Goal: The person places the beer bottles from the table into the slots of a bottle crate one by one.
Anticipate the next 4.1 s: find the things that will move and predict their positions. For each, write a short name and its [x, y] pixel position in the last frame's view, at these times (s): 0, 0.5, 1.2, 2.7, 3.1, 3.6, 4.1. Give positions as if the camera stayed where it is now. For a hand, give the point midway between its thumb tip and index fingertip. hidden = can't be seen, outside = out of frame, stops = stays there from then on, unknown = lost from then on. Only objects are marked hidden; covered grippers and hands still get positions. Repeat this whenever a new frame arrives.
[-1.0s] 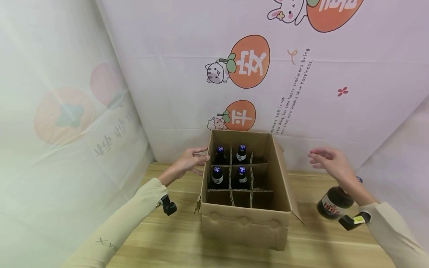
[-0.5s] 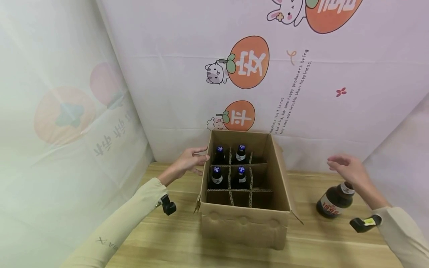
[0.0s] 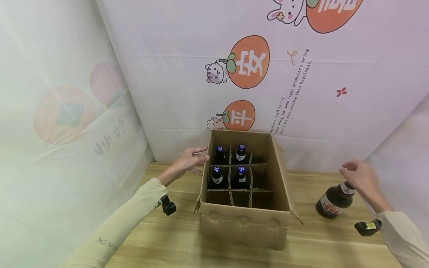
brown beer bottle with blue cap: [337, 199] [334, 197] [318, 187] [315, 186] [312, 187] [312, 183] [313, 170]
right hand: [347, 168] [351, 179] [329, 171] [331, 167] [326, 166] [327, 161] [333, 146]

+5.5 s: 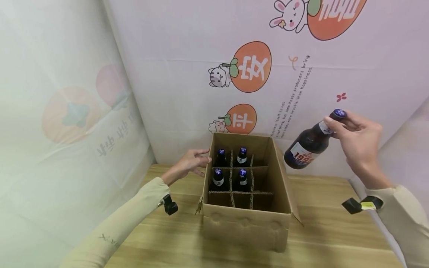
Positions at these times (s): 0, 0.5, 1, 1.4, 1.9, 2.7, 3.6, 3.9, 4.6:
brown beer bottle with blue cap: [312, 143] [298, 143] [274, 150] [257, 163] [238, 178] [224, 186] [223, 201] [219, 201] [219, 201]
right hand: [333, 115] [318, 113] [287, 120] [265, 133] [242, 149] [225, 166] [228, 202] [226, 197] [233, 192]

